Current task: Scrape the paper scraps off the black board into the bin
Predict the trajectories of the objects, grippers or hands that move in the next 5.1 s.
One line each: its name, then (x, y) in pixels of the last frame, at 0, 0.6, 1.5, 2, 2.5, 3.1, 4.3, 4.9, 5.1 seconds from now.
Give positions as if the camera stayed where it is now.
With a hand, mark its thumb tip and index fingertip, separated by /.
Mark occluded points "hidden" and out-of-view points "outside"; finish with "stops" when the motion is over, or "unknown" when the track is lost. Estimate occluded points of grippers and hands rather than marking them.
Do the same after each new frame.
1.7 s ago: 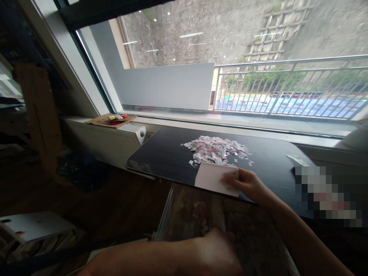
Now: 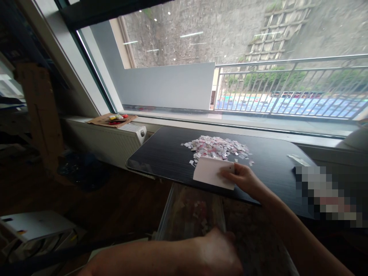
pale pink plastic scraper: (214, 172) (246, 173) (275, 194) (272, 188) (243, 172) (249, 174) (236, 177) (234, 181) (225, 186)
left hand: (222, 274)/(217, 272) (221, 271)/(217, 271) (217, 269)/(214, 270) (212, 265)/(209, 267) (214, 268)/(211, 268) (214, 266)/(212, 269) (217, 264)/(213, 266) (221, 262)/(213, 265) (217, 261)/(211, 266)
right hand: (219, 171)/(219, 172) (248, 172)/(247, 171) (275, 189)/(274, 191) (277, 185)/(272, 185) (249, 172)/(246, 171) (252, 176)/(249, 175) (242, 180)/(238, 179) (239, 180)/(237, 179) (231, 187)/(230, 188)

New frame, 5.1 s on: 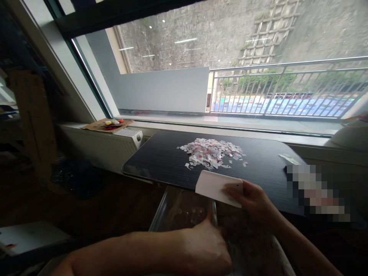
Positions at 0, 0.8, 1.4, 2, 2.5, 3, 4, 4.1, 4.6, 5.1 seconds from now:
pale pink plastic scraper: (219, 188) (216, 162) (208, 165) (210, 177) (211, 179) (206, 159) (218, 190) (216, 186) (217, 191) (232, 198)
clear plastic bin: (186, 219) (190, 219) (189, 219) (189, 220) (189, 220) (190, 218) (188, 219) (190, 219) (186, 220) (177, 214)
left hand: (213, 264)/(207, 269) outside/(212, 275) (215, 275)/(212, 274) outside outside/(211, 274) (213, 273)/(211, 274) (216, 273)/(215, 274) (218, 273)/(217, 274) (217, 272)/(212, 273) (209, 266)/(201, 261)
right hand: (225, 188)/(224, 189) (221, 164)/(218, 162) (212, 165)/(210, 165) (215, 175)/(213, 176) (217, 175)/(215, 176) (205, 161)/(206, 161) (224, 193)/(221, 201) (222, 191)/(217, 197) (216, 197)/(213, 202) (240, 204)/(230, 206)

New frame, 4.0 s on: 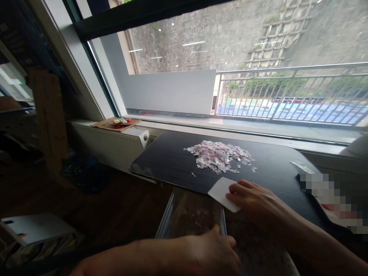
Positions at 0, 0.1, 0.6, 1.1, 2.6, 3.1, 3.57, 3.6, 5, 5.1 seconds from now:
pale pink plastic scraper: (226, 194) (224, 191) (225, 195) (241, 204) (251, 189) (253, 187) (243, 174) (243, 173) (229, 179) (228, 181)
clear plastic bin: (194, 222) (195, 223) (192, 224) (182, 216) (177, 221) (180, 222) (187, 222) (187, 222) (192, 224) (192, 224)
left hand: outside outside outside (215, 273)/(206, 268) (209, 273)/(200, 274) (211, 275)/(205, 275) outside outside outside outside
right hand: (232, 198)/(229, 206) (230, 196)/(225, 202) (225, 202)/(221, 206) (250, 211)/(238, 212) (259, 186)/(252, 184) (262, 184)/(256, 182) (247, 171)/(243, 170) (247, 171)/(243, 170) (235, 180)/(230, 178) (235, 180)/(230, 177)

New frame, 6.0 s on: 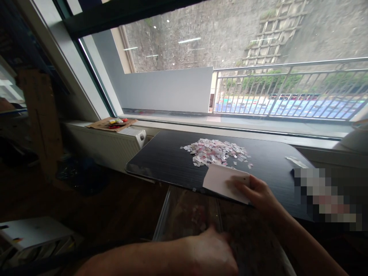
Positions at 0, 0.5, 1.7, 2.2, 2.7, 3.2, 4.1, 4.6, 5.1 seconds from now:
pale pink plastic scraper: (226, 183) (222, 187) (243, 168) (254, 174) (272, 185) (275, 192) (260, 181) (269, 192) (274, 192)
clear plastic bin: (190, 222) (190, 222) (187, 221) (186, 221) (185, 223) (185, 224) (181, 222) stops
left hand: (223, 275)/(218, 275) (231, 272)/(225, 272) (221, 274)/(214, 275) (219, 272)/(211, 273) (219, 273)/(212, 275) (219, 273)/outside (211, 272)/(208, 271) stops
right hand: (233, 180)/(229, 178) (229, 184)/(226, 183) (246, 163)/(247, 162) (257, 172)/(255, 171) (278, 182)/(272, 181) (283, 187)/(277, 185) (266, 180)/(263, 178) (269, 187)/(268, 186) (276, 187)/(275, 185)

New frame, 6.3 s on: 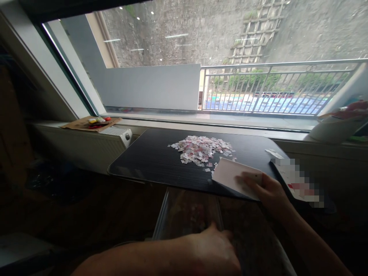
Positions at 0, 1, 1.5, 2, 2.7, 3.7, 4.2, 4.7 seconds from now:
pale pink plastic scraper: (237, 179) (233, 187) (246, 174) (249, 175) (255, 180) (252, 181) (238, 173) (233, 171)
clear plastic bin: (190, 222) (188, 220) (184, 220) (172, 220) (172, 221) (173, 221) (179, 220) (179, 220)
left hand: (227, 273)/(220, 275) (219, 270)/(215, 271) (215, 267)/(210, 269) (204, 264)/(201, 266) (204, 265)/(200, 266) (205, 265)/(201, 268) (210, 265)/(206, 267) (209, 266)/(204, 266)
right hand: (241, 175)/(240, 173) (239, 182)/(237, 180) (247, 174)/(246, 172) (254, 173)/(252, 173) (260, 174)/(256, 174) (257, 175)/(254, 174) (240, 170)/(238, 168) (236, 168)/(234, 168)

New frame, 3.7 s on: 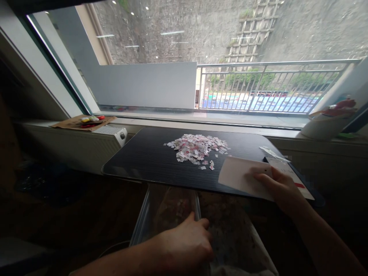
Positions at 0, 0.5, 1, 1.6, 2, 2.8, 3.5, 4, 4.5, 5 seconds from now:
pale pink plastic scraper: (245, 178) (232, 170) (227, 169) (222, 170) (216, 176) (211, 175) (205, 176) (212, 189) (233, 174) (243, 171)
clear plastic bin: (168, 220) (174, 218) (174, 218) (174, 218) (175, 218) (175, 218) (175, 217) (175, 217) (168, 217) (167, 218)
left hand: (200, 261)/(196, 264) (205, 261)/(200, 264) (203, 262)/(199, 262) (203, 263)/(200, 262) (203, 263)/(200, 261) (206, 264)/(204, 260) (208, 261)/(205, 262) (208, 261)/(203, 261) (199, 259)/(193, 262) (198, 261)/(194, 261)
right hand: (250, 172)/(248, 171) (234, 167)/(232, 166) (229, 166)/(228, 166) (222, 168)/(223, 167) (218, 174)/(219, 171) (213, 172)/(213, 171) (209, 172)/(208, 171) (216, 185)/(215, 185) (238, 170)/(237, 169) (243, 168)/(242, 168)

